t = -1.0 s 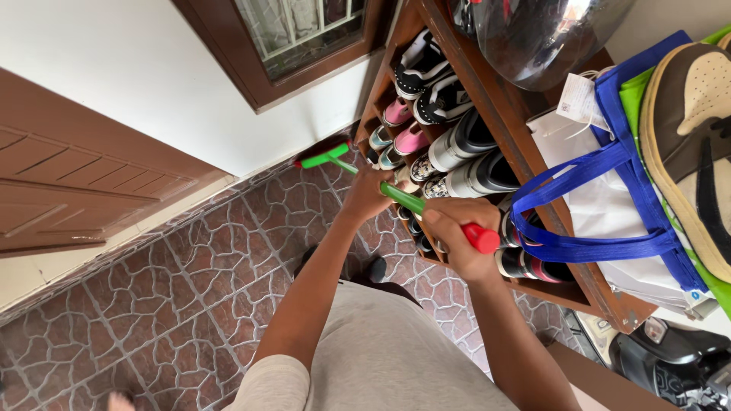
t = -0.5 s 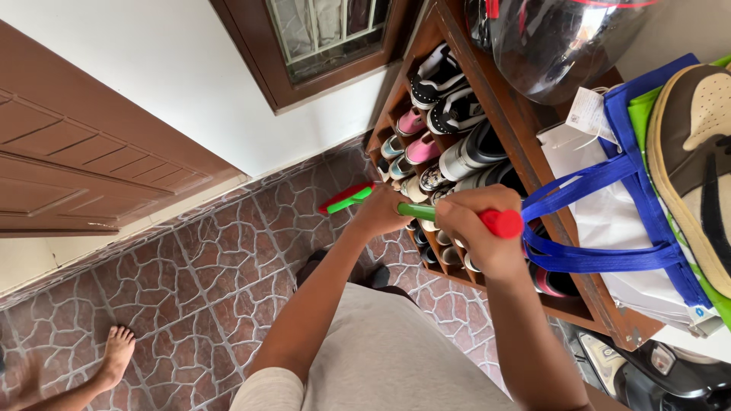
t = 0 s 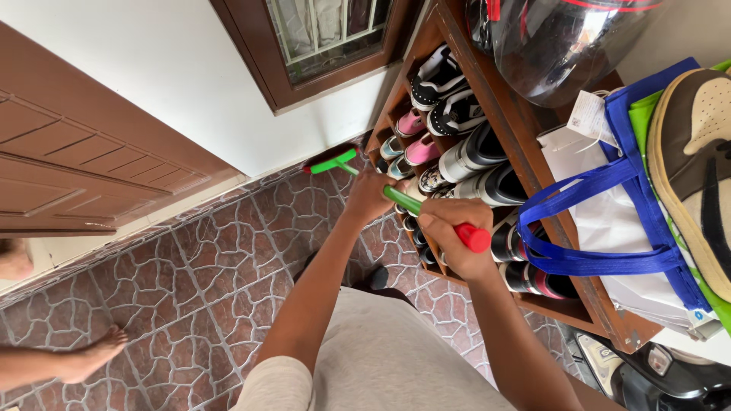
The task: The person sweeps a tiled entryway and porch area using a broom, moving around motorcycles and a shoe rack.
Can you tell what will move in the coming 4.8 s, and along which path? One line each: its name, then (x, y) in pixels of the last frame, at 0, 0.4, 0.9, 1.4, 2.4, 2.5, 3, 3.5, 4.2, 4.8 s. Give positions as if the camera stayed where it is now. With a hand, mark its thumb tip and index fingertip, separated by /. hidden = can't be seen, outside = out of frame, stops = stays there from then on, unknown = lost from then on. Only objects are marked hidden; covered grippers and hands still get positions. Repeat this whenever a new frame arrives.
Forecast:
green broom with red bristles: (386, 191) (402, 214) (365, 222) (258, 216) (259, 213) (250, 215) (280, 213) (322, 214) (354, 228) (366, 228)
left hand: (409, 182)/(395, 197) (425, 215)/(405, 223) (386, 225)/(376, 218) (287, 217)/(279, 203) (305, 216)/(301, 219) (291, 217)/(288, 216) (324, 207)/(332, 206) (365, 214)/(379, 211) (383, 238)/(379, 234) (396, 230)/(376, 236)
right hand: (426, 218)/(429, 229) (442, 240)/(446, 250) (490, 224)/(485, 246) (321, 159)/(316, 187) (337, 166)/(336, 208) (328, 154)/(332, 201) (333, 188)/(331, 232) (348, 251)/(343, 267) (401, 276)/(391, 311) (423, 294)/(403, 322)

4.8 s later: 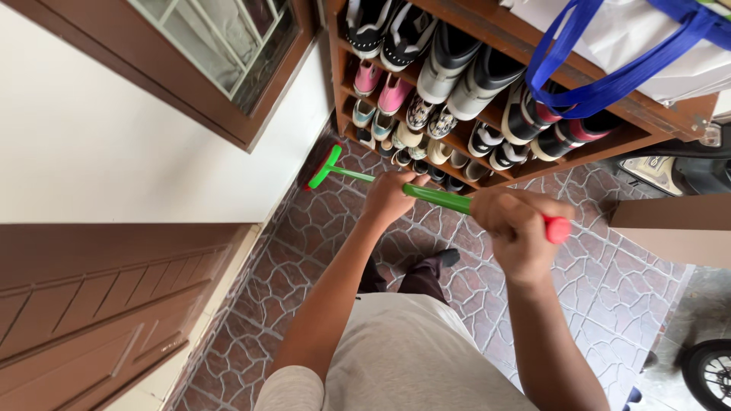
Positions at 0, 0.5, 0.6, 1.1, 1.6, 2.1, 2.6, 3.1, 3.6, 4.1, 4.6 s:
green broom with red bristles: (407, 188) (426, 196) (434, 200) (420, 181) (452, 195) (507, 223) (518, 234) (409, 198) (445, 184) (431, 166) (440, 154)
left hand: (427, 175)/(413, 193) (447, 187)/(437, 204) (456, 191)/(435, 207) (436, 169)/(417, 186) (468, 188)/(454, 203) (521, 222)/(503, 235) (534, 226)/(511, 238) (422, 182)/(408, 199) (457, 173)/(442, 189) (444, 157)/(434, 176) (451, 148)/(433, 166)
right hand: (512, 202)/(508, 238) (512, 191)/(514, 233) (530, 204)/(539, 248) (513, 196)/(508, 223) (550, 204)/(553, 238) (619, 231)/(616, 270) (715, 293)/(703, 323) (536, 144)/(535, 187) (579, 174)/(585, 216) (520, 147)/(511, 176) (555, 135)/(551, 172)

